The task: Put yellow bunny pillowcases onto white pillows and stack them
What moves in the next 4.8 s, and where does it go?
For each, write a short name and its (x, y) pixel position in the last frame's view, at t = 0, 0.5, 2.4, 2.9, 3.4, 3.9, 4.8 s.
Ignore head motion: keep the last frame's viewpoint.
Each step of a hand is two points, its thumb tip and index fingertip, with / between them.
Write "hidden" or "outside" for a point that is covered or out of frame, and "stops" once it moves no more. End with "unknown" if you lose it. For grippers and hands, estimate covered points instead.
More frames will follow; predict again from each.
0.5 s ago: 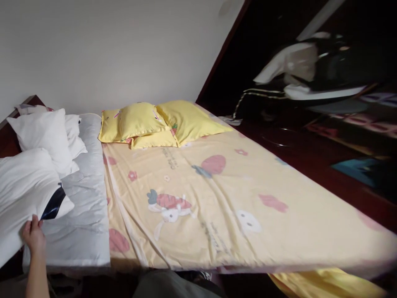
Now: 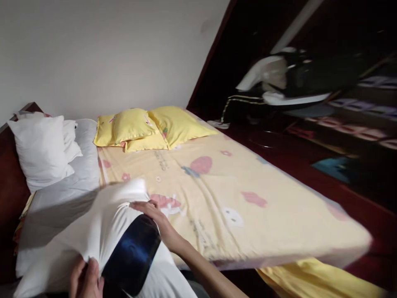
white pillow with navy stripe: (109, 244) (246, 253) (239, 184) stops
yellow bunny pillowcase: hidden hidden outside outside hidden (285, 184) (233, 221)
right hand: (139, 229)/(133, 204) (348, 267)/(314, 254) outside unknown

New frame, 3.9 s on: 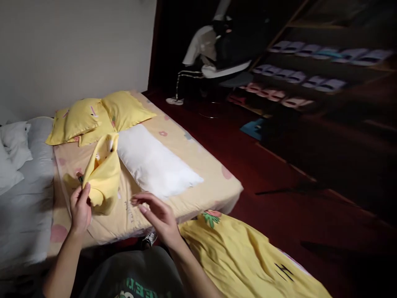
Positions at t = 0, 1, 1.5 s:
yellow bunny pillowcase: (101, 175) (77, 208) (75, 204)
left hand: (91, 184)/(94, 186) (23, 217)/(19, 231) (48, 198)/(45, 194)
right hand: (138, 205)/(131, 194) (115, 174)/(117, 173) (88, 189)/(84, 184)

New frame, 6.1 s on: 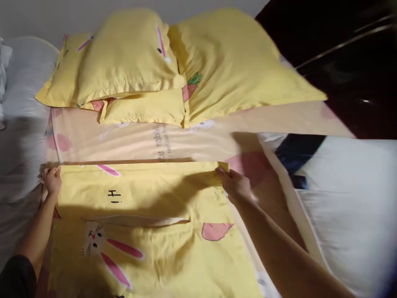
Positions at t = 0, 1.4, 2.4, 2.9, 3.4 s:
yellow bunny pillowcase: (146, 232) (150, 230) (142, 221) (145, 237) (145, 237)
left hand: (57, 167)/(56, 169) (101, 192)/(98, 178) (53, 268)/(50, 273) (93, 274)/(88, 259) unknown
right hand: (220, 164)/(220, 170) (149, 193)/(148, 179) unknown

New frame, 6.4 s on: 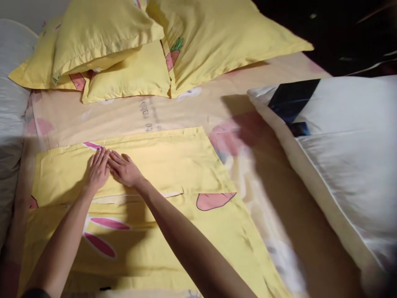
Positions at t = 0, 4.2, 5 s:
white pillow with navy stripe: (347, 157) (174, 268) (165, 257)

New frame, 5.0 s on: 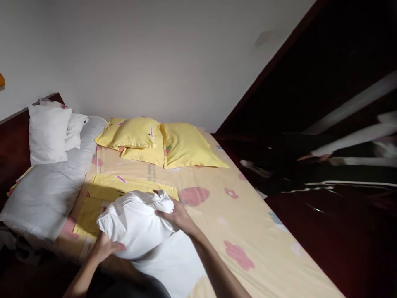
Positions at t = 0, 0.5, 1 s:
white pillow with navy stripe: (149, 236) (161, 242) (156, 241)
right hand: (155, 211)/(152, 196) (164, 219)/(171, 188) (129, 243)/(133, 204)

